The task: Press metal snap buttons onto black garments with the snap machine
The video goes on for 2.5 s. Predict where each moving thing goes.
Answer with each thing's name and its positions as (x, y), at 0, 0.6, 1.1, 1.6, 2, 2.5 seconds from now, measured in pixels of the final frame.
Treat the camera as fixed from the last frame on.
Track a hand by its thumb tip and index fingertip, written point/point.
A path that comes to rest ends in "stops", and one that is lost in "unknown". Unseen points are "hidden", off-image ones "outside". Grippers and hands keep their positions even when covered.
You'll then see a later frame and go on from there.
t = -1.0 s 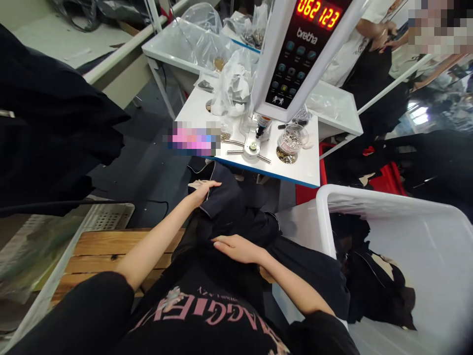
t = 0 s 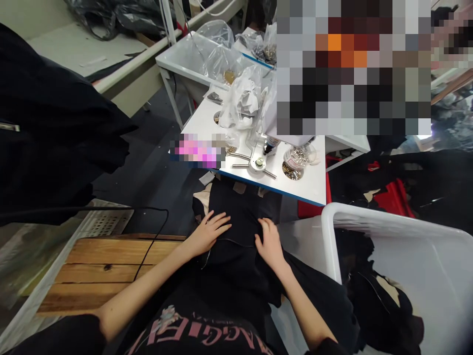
black zip hooded garment: (236, 232) (235, 236) (230, 248) (239, 250) (241, 235) (247, 234)
left hand: (216, 233)/(231, 222) (241, 249)/(234, 247) (200, 309)/(235, 270) (258, 247)/(259, 248) (257, 254)/(268, 242) (256, 242)/(268, 236)
right hand: (260, 235)/(258, 222) (253, 243)/(243, 245) (237, 309)/(240, 314) (272, 283)/(262, 285) (261, 256)/(261, 256) (263, 241)/(266, 233)

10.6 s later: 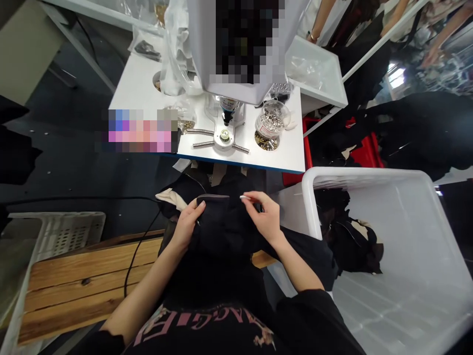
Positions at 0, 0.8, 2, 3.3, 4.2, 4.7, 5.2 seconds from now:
black zip hooded garment: (222, 225) (220, 230) (218, 224) (211, 237) (183, 263) (158, 261) (121, 260)
small white marking chalk: (242, 197) (231, 201) (296, 151) hidden hidden hidden hidden
left hand: (206, 202)/(211, 197) (208, 203)/(211, 200) (201, 204)/(206, 200) (197, 211)/(203, 208) (126, 222)/(137, 217) unknown
right hand: (249, 198)/(247, 192) (238, 207)/(230, 203) (289, 155)/(290, 152) (219, 208)/(219, 212) (210, 231)/(206, 227) unknown

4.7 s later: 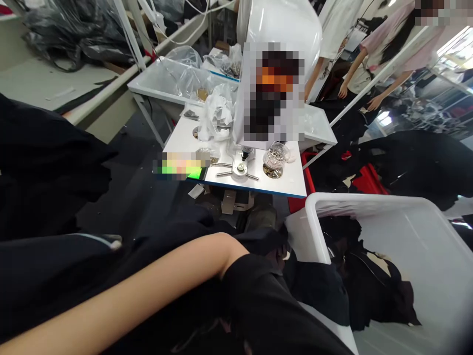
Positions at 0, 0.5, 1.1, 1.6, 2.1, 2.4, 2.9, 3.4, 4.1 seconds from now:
black zip hooded garment: (209, 241) (195, 233) (234, 207) (234, 201) (233, 206) (232, 206) (233, 208) stops

